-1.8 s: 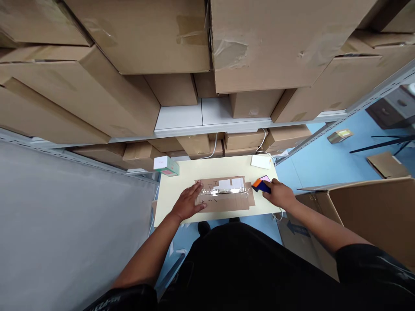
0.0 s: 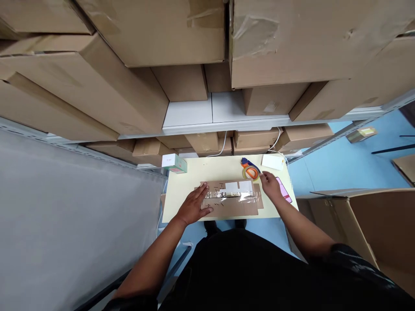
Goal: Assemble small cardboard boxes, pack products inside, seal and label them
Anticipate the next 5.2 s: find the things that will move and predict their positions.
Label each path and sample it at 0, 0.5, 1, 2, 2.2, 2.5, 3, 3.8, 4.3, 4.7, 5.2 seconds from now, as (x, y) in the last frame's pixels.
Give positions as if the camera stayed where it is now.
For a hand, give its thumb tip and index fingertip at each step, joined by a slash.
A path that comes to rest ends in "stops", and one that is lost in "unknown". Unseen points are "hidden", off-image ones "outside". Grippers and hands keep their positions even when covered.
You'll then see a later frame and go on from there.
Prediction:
right hand: (260, 175)/(260, 173) (246, 200)/(246, 196) (251, 198)/(253, 202) (250, 198)/(252, 200) (250, 199)/(252, 199) (250, 200)/(252, 201) (250, 200)/(252, 200) (251, 193)/(251, 198) (248, 197)/(246, 200) (255, 194)/(252, 200) (247, 203)/(243, 203)

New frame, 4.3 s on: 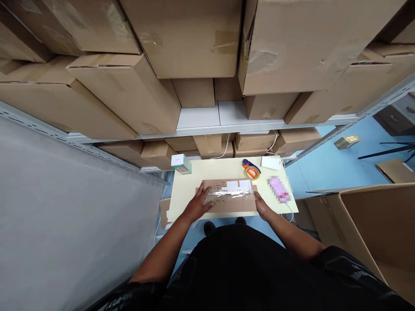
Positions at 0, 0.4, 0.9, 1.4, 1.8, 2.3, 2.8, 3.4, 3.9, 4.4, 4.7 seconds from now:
left hand: (213, 203)/(210, 186) (195, 192)/(202, 190) (203, 201)/(206, 196) (200, 199)/(206, 197) (189, 197)/(200, 196) (189, 201)/(196, 196) (196, 199)/(199, 194) (189, 199)/(185, 198) (202, 199)/(204, 198) (208, 219)/(205, 197) (209, 219)/(203, 196)
right hand: (251, 191)/(249, 195) (258, 189)/(254, 195) (250, 198)/(247, 198) (252, 197)/(250, 200) (253, 188)/(249, 193) (250, 192)/(247, 195) (256, 190)/(249, 191) (260, 195)/(260, 197) (254, 197)/(250, 197) (250, 203)/(249, 196) (249, 205)/(249, 195)

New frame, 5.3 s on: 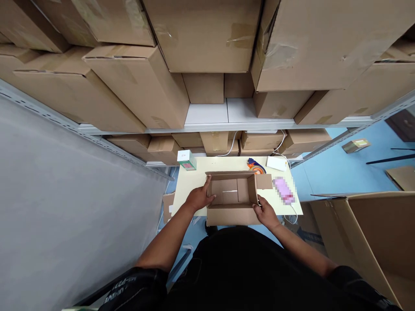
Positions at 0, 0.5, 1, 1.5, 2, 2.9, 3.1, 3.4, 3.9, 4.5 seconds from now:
small brown cardboard box: (233, 196) (232, 191) (232, 193) (231, 194) (235, 197) (199, 284) outside outside outside outside
left hand: (215, 196)/(208, 177) (213, 187)/(211, 167) (211, 180)/(211, 172) (209, 201)/(206, 193) (212, 216)/(211, 205) outside outside outside outside outside
right hand: (254, 205)/(254, 195) (254, 202)/(254, 193) (255, 198)/(254, 194) (256, 197)/(252, 199) (257, 188)/(253, 189) (214, 247)/(210, 242) (202, 283)/(200, 277) outside outside outside

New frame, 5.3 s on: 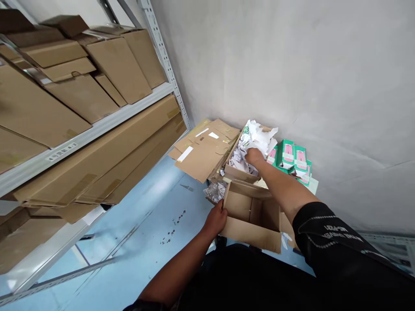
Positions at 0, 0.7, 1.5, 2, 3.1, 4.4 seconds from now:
small brown cardboard box: (257, 211) (256, 205) (261, 209) (270, 218) (337, 283) outside
bunch of crumpled white paper: (247, 157) (259, 151) (259, 208) (263, 213) (345, 282) outside
right hand: (247, 157)/(247, 156) (264, 153)/(262, 149) (279, 212)/(275, 197) (308, 238)/(303, 232) outside outside

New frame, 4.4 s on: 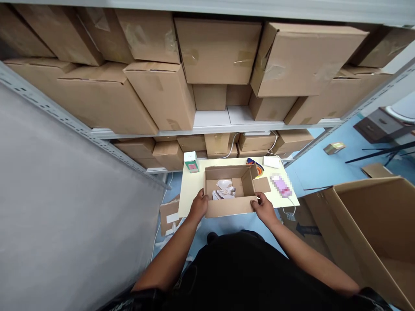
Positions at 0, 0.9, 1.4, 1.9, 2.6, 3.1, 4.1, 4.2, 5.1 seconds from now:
green and white product box: (191, 162) (191, 162) (191, 162) (190, 159) (190, 160) (192, 161) (175, 146) (178, 145) (226, 173)
left hand: (206, 196)/(209, 190) (207, 187)/(204, 186) (194, 173)/(190, 169) (199, 162)/(188, 155) (198, 161)/(189, 155) (190, 165)/(187, 160) (175, 152)/(169, 148) (178, 150)/(172, 146) (223, 180)/(221, 173)
right hand: (253, 201)/(254, 195) (258, 194)/(257, 188) (263, 183)/(261, 183) (251, 183)/(249, 186) (249, 180)/(248, 183) (201, 165)/(198, 161) (183, 152)/(180, 141) (187, 148)/(183, 137) (236, 180)/(230, 171)

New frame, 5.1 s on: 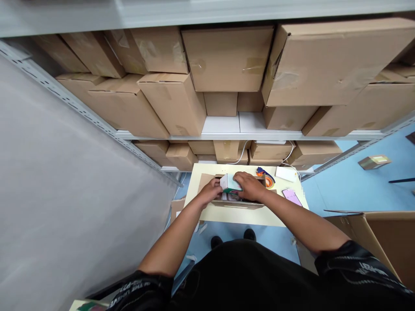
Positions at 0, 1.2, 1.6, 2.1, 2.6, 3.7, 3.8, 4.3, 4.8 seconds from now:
small brown cardboard box: (237, 195) (237, 195) (237, 195) (237, 195) (237, 193) (234, 196) (234, 196) (218, 210) (188, 249)
green and white product box: (230, 183) (235, 188) (235, 187) (233, 193) (233, 193) (237, 197) (239, 199) (222, 222) (180, 308)
bunch of crumpled white paper: (230, 196) (230, 196) (230, 196) (230, 196) (230, 196) (236, 189) (237, 190) (217, 214) (167, 310)
left hand: (225, 191)/(224, 183) (220, 195)/(226, 184) (221, 195)/(227, 182) (214, 189)/(211, 179) (207, 190)/(200, 181) (220, 204)/(219, 210) (223, 209)/(222, 216) (209, 254)/(213, 262) unknown
right hand: (238, 192)/(233, 182) (253, 197)/(247, 185) (252, 192)/(248, 185) (261, 187)/(260, 184) (268, 198)/(277, 191) (259, 200)/(259, 198) (261, 199)/(260, 196) (246, 205)/(243, 202) (204, 272)/(206, 267)

